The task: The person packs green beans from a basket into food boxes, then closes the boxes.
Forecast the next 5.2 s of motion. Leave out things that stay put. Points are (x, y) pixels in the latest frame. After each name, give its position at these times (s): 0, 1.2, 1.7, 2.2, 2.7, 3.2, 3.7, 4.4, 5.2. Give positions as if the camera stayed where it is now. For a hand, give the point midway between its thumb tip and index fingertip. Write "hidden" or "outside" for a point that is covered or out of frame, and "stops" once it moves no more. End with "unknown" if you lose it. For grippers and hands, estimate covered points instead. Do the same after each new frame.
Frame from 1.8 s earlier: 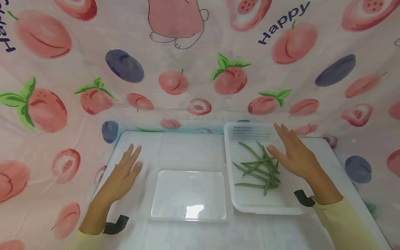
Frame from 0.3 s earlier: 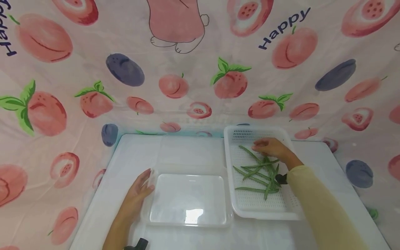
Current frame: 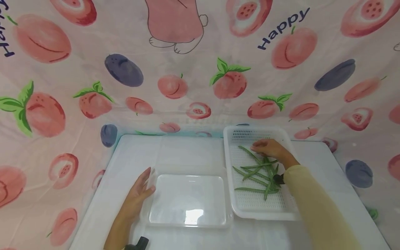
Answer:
green bean: (252, 155) (252, 156) (251, 157) (254, 152) (254, 148) (252, 150) (248, 153) (235, 156) (213, 164)
right hand: (253, 147) (250, 153) (249, 155) (250, 150) (251, 140) (250, 142) (245, 146) (233, 151) (210, 160)

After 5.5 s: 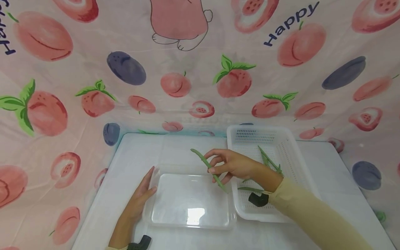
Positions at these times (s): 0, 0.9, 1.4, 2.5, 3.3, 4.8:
green bean: (209, 167) (191, 177) (185, 177) (184, 184) (183, 185) (181, 194)
right hand: (207, 165) (188, 176) (182, 176) (182, 183) (180, 184) (223, 146)

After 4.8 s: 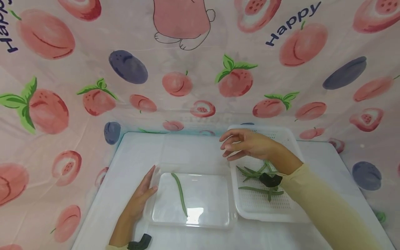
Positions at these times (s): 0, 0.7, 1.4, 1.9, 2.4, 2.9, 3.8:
right hand: (224, 145) (260, 145) (260, 159) (258, 169) (260, 176) (260, 177) (255, 168)

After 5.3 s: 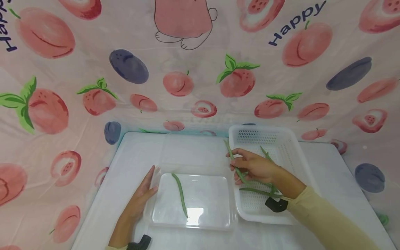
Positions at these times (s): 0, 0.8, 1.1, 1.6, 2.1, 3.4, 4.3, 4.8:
green bean: (236, 166) (219, 171) (214, 172) (209, 174) (207, 177) (193, 179) (186, 190) (186, 190)
right hand: (230, 160) (215, 166) (210, 167) (205, 169) (203, 172) (189, 176) (197, 170) (221, 158)

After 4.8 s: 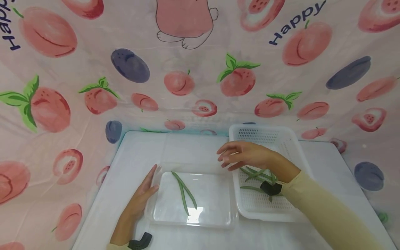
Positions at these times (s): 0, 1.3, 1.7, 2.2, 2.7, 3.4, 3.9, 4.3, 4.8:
green bean: hidden (263, 176) (263, 176) (263, 174) (261, 171) (257, 162) (252, 163) (245, 161) (238, 165)
right hand: (222, 157) (255, 171) (256, 173) (256, 173) (254, 169) (250, 160) (245, 157) (241, 157) (233, 160)

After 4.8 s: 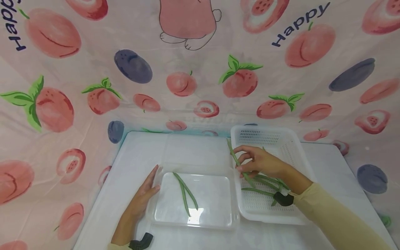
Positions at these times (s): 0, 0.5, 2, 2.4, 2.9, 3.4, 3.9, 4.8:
green bean: (240, 166) (227, 169) (202, 177) (200, 176) (195, 177) (195, 182) (178, 209) (178, 209)
right hand: (235, 161) (224, 165) (199, 174) (197, 174) (192, 175) (194, 176) (198, 174) (237, 155)

